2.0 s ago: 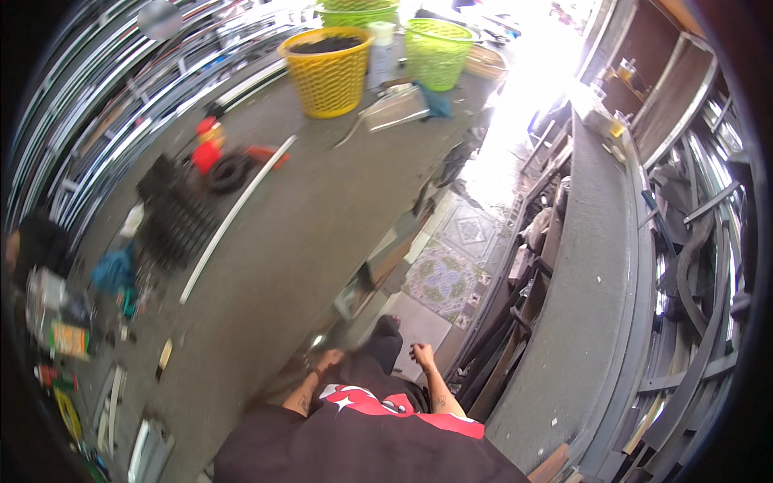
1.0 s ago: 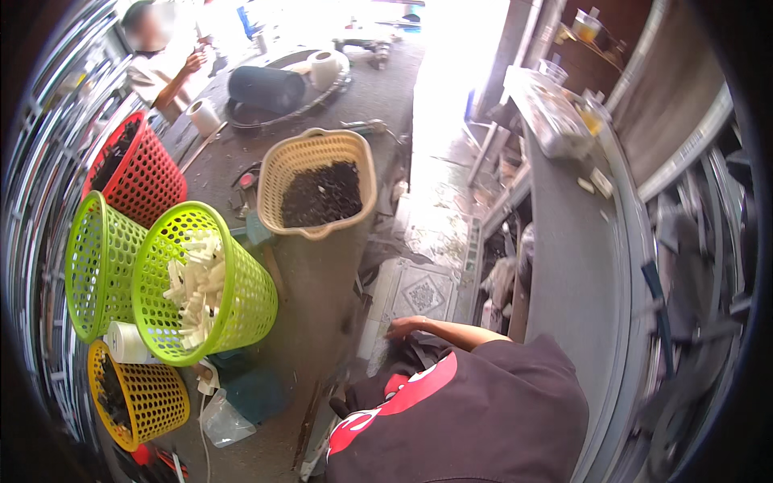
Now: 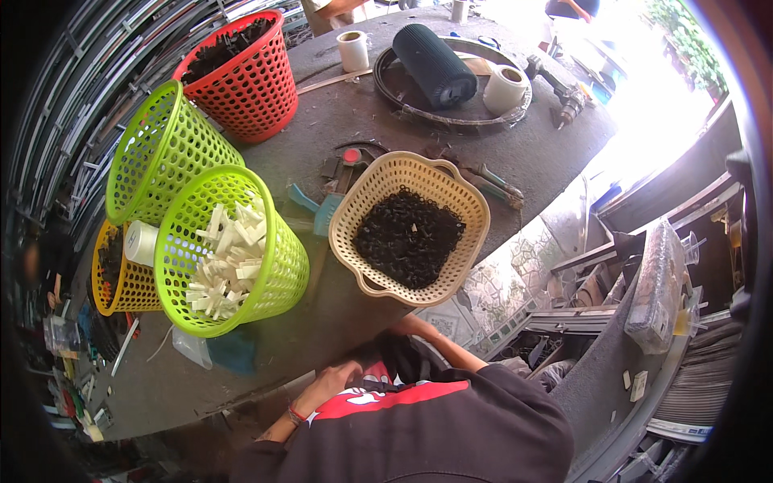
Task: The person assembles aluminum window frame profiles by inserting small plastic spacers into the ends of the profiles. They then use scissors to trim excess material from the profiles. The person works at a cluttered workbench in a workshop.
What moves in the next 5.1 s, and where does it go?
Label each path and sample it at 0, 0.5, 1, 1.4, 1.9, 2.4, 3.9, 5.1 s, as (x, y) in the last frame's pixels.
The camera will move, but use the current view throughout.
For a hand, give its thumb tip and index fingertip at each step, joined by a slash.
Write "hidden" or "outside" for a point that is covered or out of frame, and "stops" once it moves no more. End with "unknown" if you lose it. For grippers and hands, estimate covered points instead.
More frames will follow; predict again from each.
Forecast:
left hand: (358, 383)/(357, 371) (363, 388)/(364, 382) (333, 427)/(337, 405) (239, 451)/(236, 441) (135, 478)/(133, 472) outside (110, 464)/(111, 465) (89, 449)/(88, 446)
right hand: (378, 325)/(375, 315) (432, 326)/(435, 329) (398, 349)/(403, 347) (337, 367)/(339, 364) outside unknown

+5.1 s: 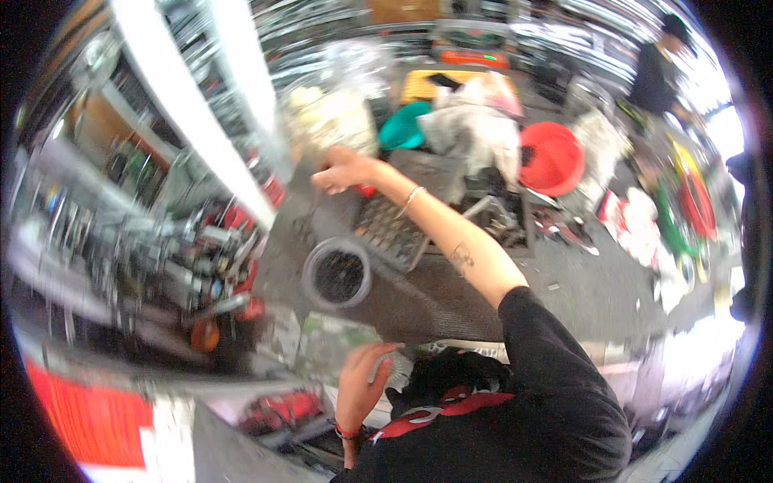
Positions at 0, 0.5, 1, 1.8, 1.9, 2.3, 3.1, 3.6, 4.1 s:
black-handled scissors: (318, 196) (670, 339) (715, 380) hidden hidden hidden hidden hidden hidden
left hand: (391, 361)/(386, 347) (641, 359)/(658, 328) unknown
right hand: (318, 189)/(332, 194) (666, 356)/(672, 349) unknown

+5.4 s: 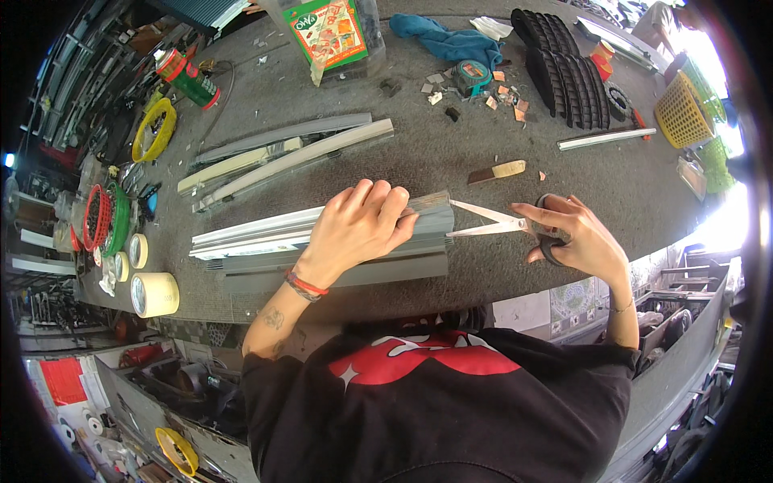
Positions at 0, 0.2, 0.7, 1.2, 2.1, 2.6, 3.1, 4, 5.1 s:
black-handled scissors: (517, 225) (514, 226) (486, 232) (480, 225) (513, 232) (494, 248) (489, 256) (508, 273) (432, 248)
white aluminum profile with blue label: (302, 227) (299, 229) (293, 235) (291, 234) (292, 247) (287, 252) (289, 251) (300, 246) (297, 241)
left hand: (405, 212)/(392, 200) (407, 222)/(397, 204) (388, 208)/(387, 202) (391, 210)/(387, 208) (399, 250)/(379, 247) (399, 258)/(366, 264) (400, 257)/(371, 265) (406, 257)/(400, 239) (414, 246)/(396, 228)
right hand: (535, 260)/(515, 207) (535, 251)/(510, 206) (511, 258)/(483, 215) (508, 242)/(476, 213) (550, 256)/(497, 251) (523, 256)/(484, 270) (515, 273)/(478, 277) (537, 306)/(486, 287) (399, 298)/(446, 259)

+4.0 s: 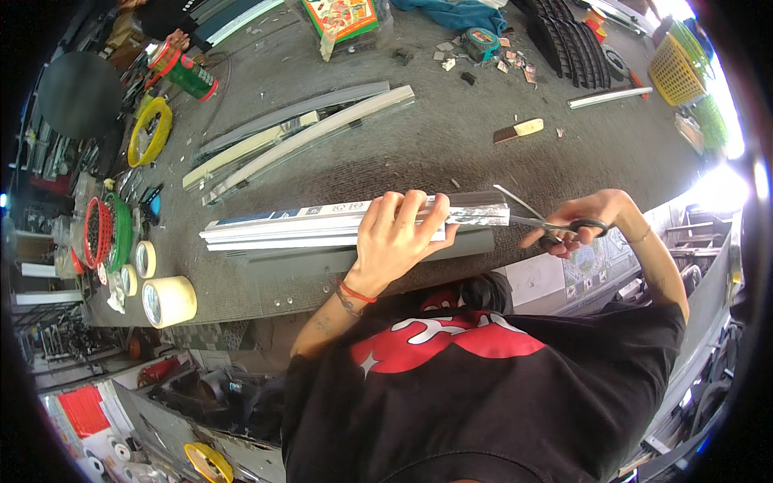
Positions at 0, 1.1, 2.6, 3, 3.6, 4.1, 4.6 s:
black-handled scissors: (546, 225) (470, 208) (572, 161) (566, 165) stops
white aluminum profile with blue label: (326, 225) (321, 221) (315, 193) stops
gray aluminum profile: (344, 258) (344, 258) (344, 258) (344, 258) (353, 236) (352, 229) (339, 220)
left hand: (443, 220)/(439, 199) (453, 206)/(435, 188) (452, 200)/(429, 160) (437, 232)/(424, 198) (400, 252)/(402, 206) (359, 255)/(353, 204) (414, 210)/(421, 186)
right hand: (582, 249)/(522, 243) (442, 263)/(485, 217) (558, 197)/(578, 160) (588, 191)/(599, 152) (483, 211)/(467, 188) (481, 212)/(467, 195) (487, 212)/(480, 188)

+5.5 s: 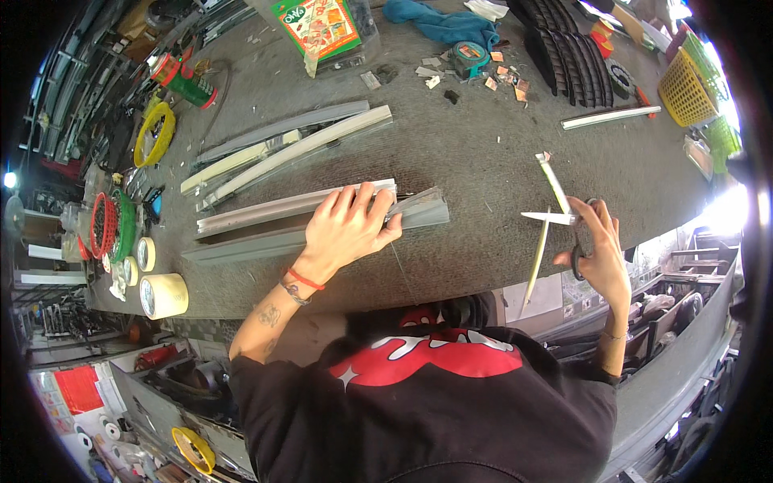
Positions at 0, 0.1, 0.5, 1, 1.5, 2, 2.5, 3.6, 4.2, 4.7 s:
black-handled scissors: (569, 220) (577, 201) (616, 190) (610, 260) (509, 228) (513, 215) (515, 211) (514, 207) (518, 205) (521, 203)
gray aluminum profile: (302, 237) (302, 237) (305, 231) (315, 228) (308, 236) stops
small knife with cream handle: (536, 260) (485, 363) hidden hidden hidden hidden hidden hidden hidden hidden
left hand: (395, 212)/(376, 197) (394, 212)/(374, 199) (387, 199)/(363, 190) (380, 210)/(362, 207) (391, 216)/(369, 212) (392, 213)/(373, 206) (393, 213)/(376, 200) (410, 202)/(386, 186) (409, 205)/(388, 191) (413, 216)/(393, 191)
right hand: (557, 257)/(575, 198) (566, 234)/(585, 185) (601, 211)/(619, 186) (589, 253)/(607, 236) (515, 258)/(511, 217) (524, 246)/(514, 205) (528, 244)/(517, 202) (524, 244)/(515, 200) (530, 242)/(517, 199) (537, 240)/(521, 197)

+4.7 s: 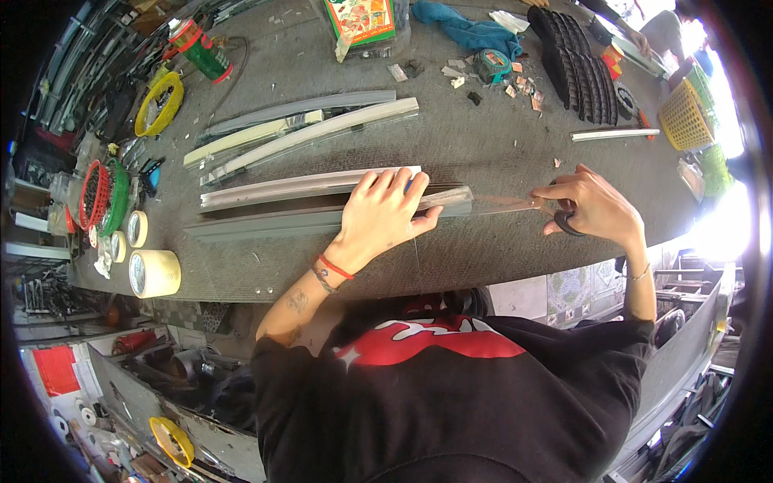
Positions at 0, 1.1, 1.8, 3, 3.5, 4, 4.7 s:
black-handled scissors: (534, 203) (489, 204) (490, 207) (491, 218) (482, 222) (481, 226) (451, 247)
gray aluminum profile: (326, 219) (319, 220) (321, 222) (322, 238) (322, 238) (320, 236) (308, 219)
left hand: (431, 207)/(416, 180) (410, 228)/(421, 185) (422, 236)/(403, 189) (410, 226)/(395, 224) (409, 226)/(396, 222) (410, 226)/(398, 219) (414, 208)/(391, 185)
right hand: (547, 237)/(534, 197) (512, 220)/(487, 190) (513, 233)/(485, 189) (518, 225)/(490, 236) (507, 226)/(480, 244) (505, 226)/(477, 246) (426, 290)/(452, 237)

